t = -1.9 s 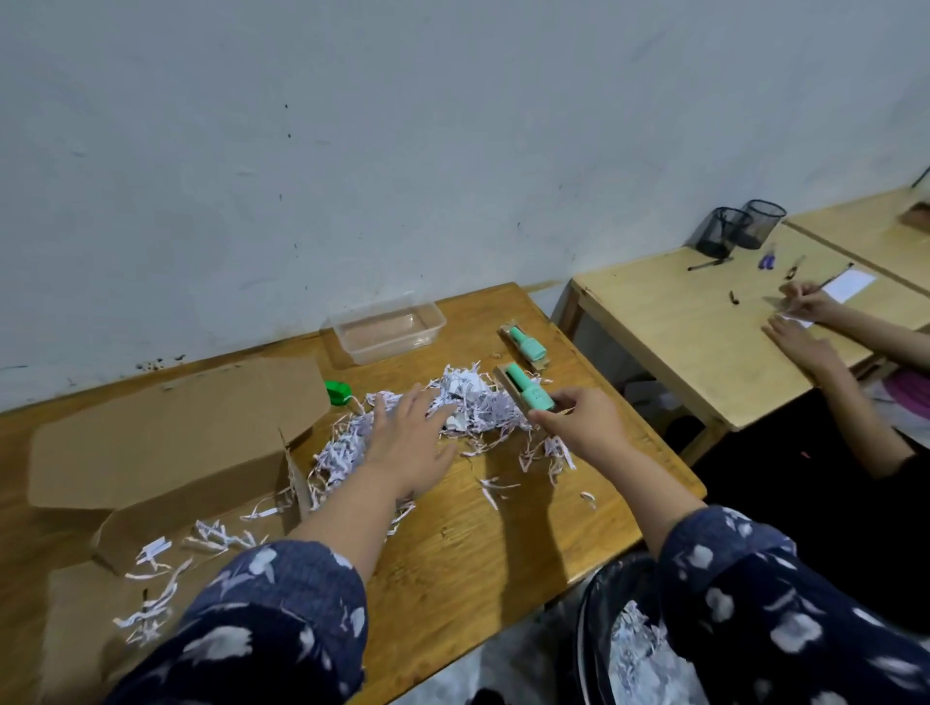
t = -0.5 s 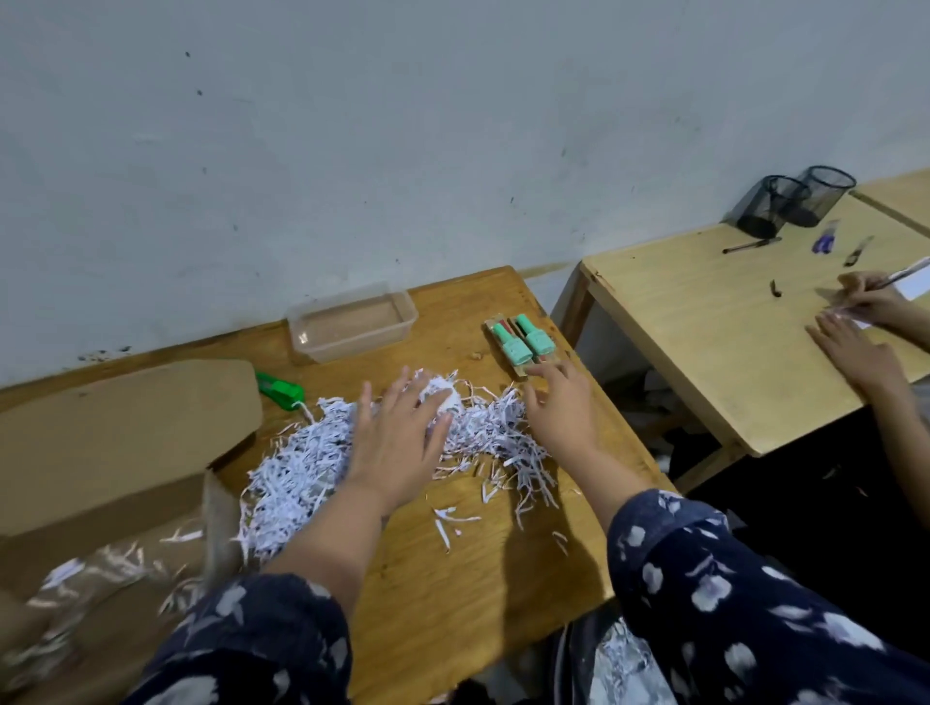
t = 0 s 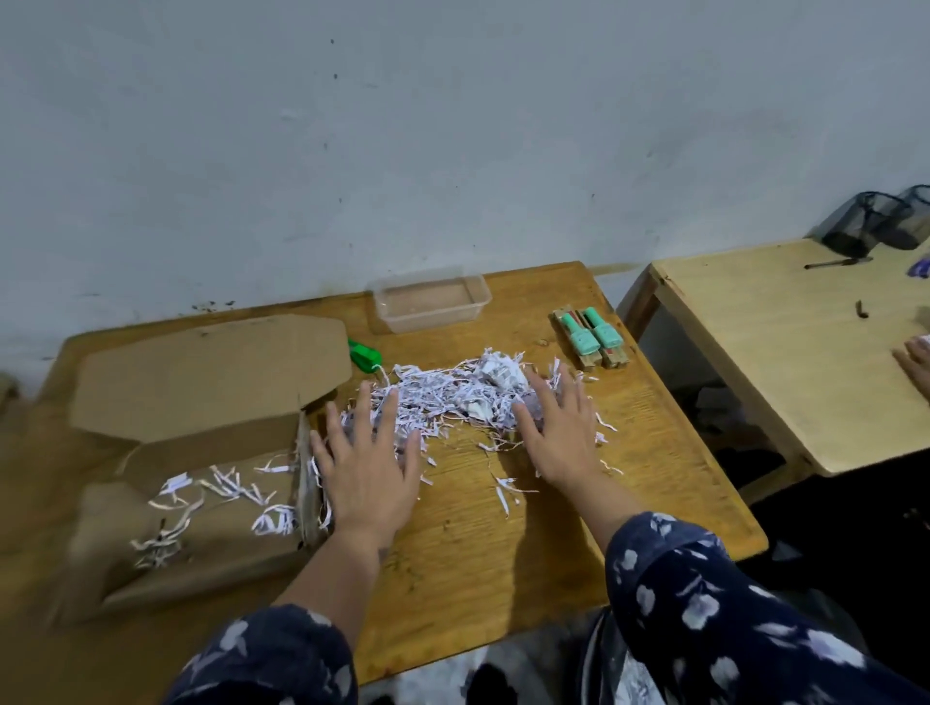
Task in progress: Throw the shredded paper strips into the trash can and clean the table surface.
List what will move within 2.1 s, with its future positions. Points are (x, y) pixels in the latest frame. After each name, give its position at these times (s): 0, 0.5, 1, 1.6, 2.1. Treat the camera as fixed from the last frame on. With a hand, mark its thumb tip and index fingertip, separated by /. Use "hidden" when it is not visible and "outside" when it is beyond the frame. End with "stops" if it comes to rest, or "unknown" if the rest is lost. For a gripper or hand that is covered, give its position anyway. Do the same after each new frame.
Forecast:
pile of white shredded paper: (450, 401) (459, 394) (487, 450) (598, 493) (911, 702)
left hand: (414, 429)/(390, 393) (452, 390)/(435, 353) (471, 462)/(465, 411) (607, 492)/(621, 443) outside
right hand: (516, 401)/(527, 369) (480, 379)/(473, 357) (486, 469)/(502, 413) (609, 518)/(633, 453) outside

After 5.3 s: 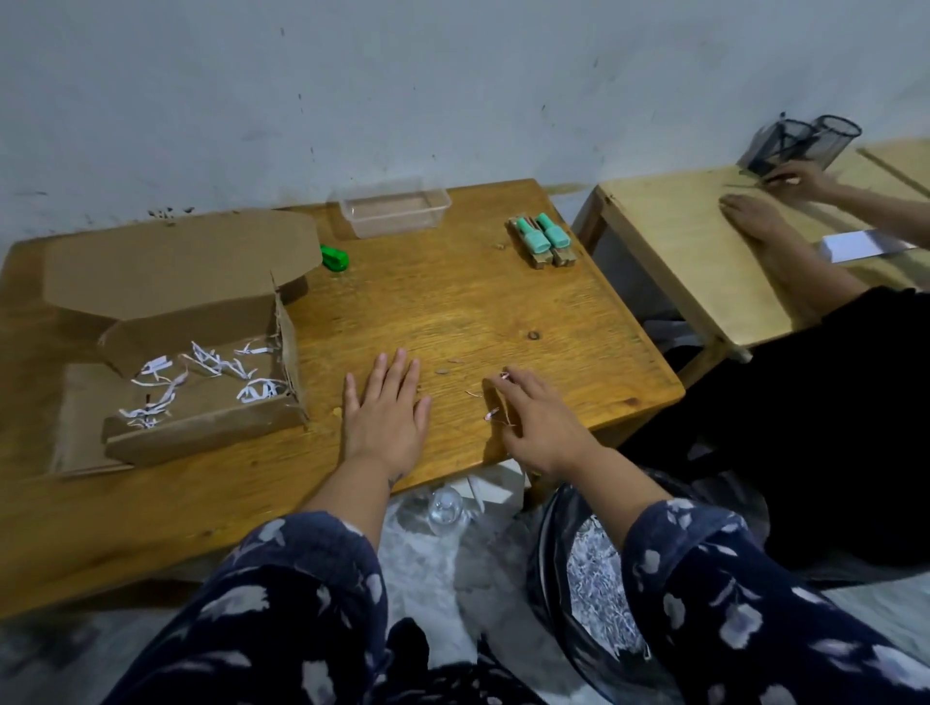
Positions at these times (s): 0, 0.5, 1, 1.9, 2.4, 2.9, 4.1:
few loose white paper strips: (497, 398) (447, 357) (457, 374) (518, 383) (656, 427) (711, 525) hidden
left hand: (428, 390)/(414, 352) (419, 387)/(412, 354) (420, 387)/(413, 355) (429, 384)/(416, 352) (591, 383)/(591, 357) (613, 397)/(612, 364) (461, 396)/(451, 357)
right hand: (499, 422)/(494, 369) (442, 373)/(440, 339) (466, 362)/(448, 342) (542, 368)/(527, 365) (679, 422)/(666, 416) (750, 530)/(728, 511) (497, 403)/(493, 386)

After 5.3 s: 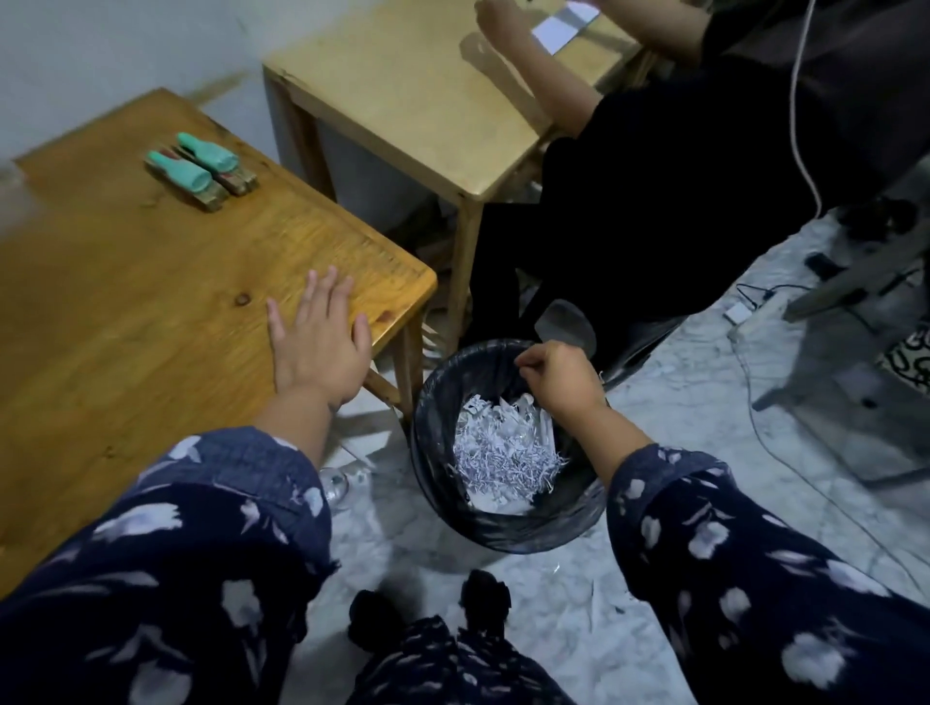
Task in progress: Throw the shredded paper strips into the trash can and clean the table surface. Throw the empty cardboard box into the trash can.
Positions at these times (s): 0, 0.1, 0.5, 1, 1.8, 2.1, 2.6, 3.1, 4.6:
open brown cardboard box: outside outside outside outside outside outside outside (62, 311) (506, 459)
left hand: (361, 311)/(346, 274) (363, 311)/(347, 274) (280, 359)/(271, 308) outside outside outside outside outside (479, 461)/(471, 454)
right hand: (527, 367)/(516, 362) (517, 364)/(508, 361) (398, 319)/(391, 320) outside outside outside outside (142, 250)/(151, 217) (529, 463)/(530, 463)

